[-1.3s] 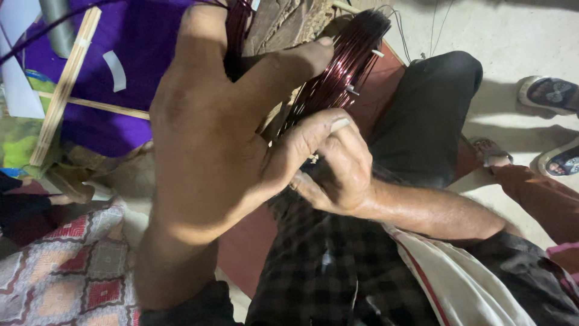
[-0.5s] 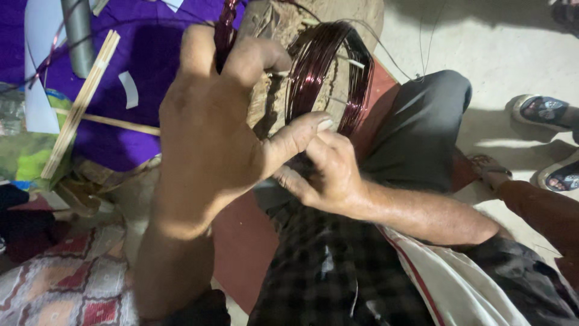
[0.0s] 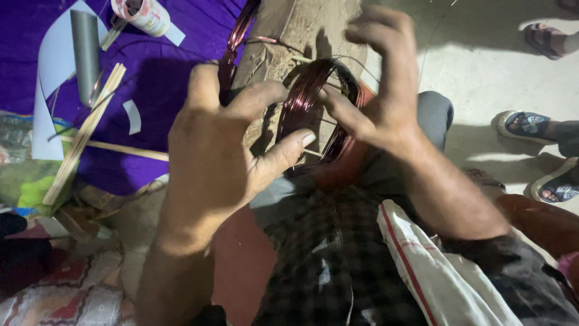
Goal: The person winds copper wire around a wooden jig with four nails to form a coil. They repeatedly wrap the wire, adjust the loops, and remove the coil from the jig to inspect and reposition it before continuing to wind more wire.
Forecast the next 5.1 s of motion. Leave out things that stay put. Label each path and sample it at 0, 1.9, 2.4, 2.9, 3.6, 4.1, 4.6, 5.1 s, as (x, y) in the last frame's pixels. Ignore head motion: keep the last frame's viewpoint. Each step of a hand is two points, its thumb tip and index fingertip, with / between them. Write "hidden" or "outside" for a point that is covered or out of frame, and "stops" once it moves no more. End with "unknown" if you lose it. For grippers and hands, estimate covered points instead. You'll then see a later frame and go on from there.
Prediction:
copper wire coil: (318, 113) (305, 166) (328, 157) (326, 160) (319, 156) (310, 145) (341, 172) (324, 151)
left hand: (307, 143)/(278, 93) (278, 135)/(271, 140) (326, 186)/(312, 182) (331, 177)/(316, 173) (332, 189)/(315, 182) (358, 200)/(340, 191) (418, 209)/(398, 196) (381, 212)/(360, 198)
right hand: (322, 86)/(349, 30) (384, 107)/(382, 90) (375, 120)/(384, 108) (341, 150)/(346, 139) (324, 141)/(326, 123) (341, 150)/(343, 135) (443, 196)/(453, 175) (422, 162)/(426, 157)

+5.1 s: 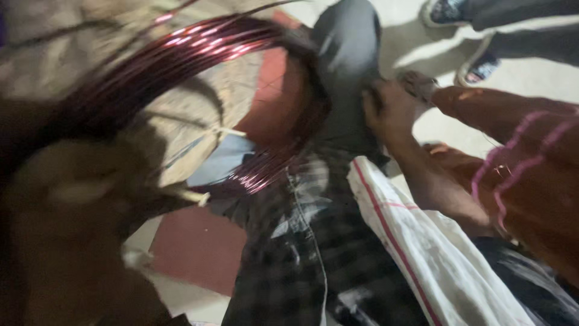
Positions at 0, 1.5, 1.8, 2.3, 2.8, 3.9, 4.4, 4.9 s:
copper wire coil: (208, 104) outside outside outside outside (42, 5) (28, 6) (12, 7)
short thin tie wire: hidden hidden hidden hidden hidden (172, 39) (114, 23) outside
left hand: (301, 181)/(275, 164) outside (78, 15)/(71, 30) (95, 17)/(90, 24) outside outside outside outside
right hand: (368, 97)/(372, 90) (260, 58)/(258, 49) (255, 62)/(256, 56) (282, 85)/(290, 81) (255, 56)/(251, 48) (213, 50)/(255, 70) (153, 24)/(200, 49) (121, 12)/outside

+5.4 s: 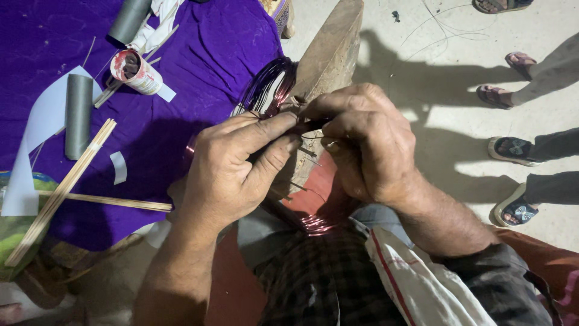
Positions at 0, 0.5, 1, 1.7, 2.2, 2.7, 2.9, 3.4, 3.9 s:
copper wire coil: (312, 179) (313, 189) (309, 187) (310, 198) (310, 190) (312, 193) (312, 191) (308, 192) (304, 182)
copper wire coil: (270, 91) (276, 90) (271, 92) (269, 92) (266, 90) (268, 90) (273, 88) (269, 88) (257, 89)
left hand: (296, 139)/(294, 114) (300, 152)/(300, 131) (301, 145)/(291, 133) (303, 157)/(301, 136) (296, 151)/(293, 135) (296, 152)/(291, 129) (277, 146)/(293, 127) (288, 154)/(280, 135) (283, 151)/(277, 135)
right hand: (323, 127)/(332, 125) (318, 111)/(333, 106) (304, 139)/(307, 118) (337, 159)/(322, 146) (312, 141)/(311, 125) (303, 148)/(306, 132) (305, 142)/(310, 129) (295, 141)/(296, 127) (296, 147)/(307, 127)

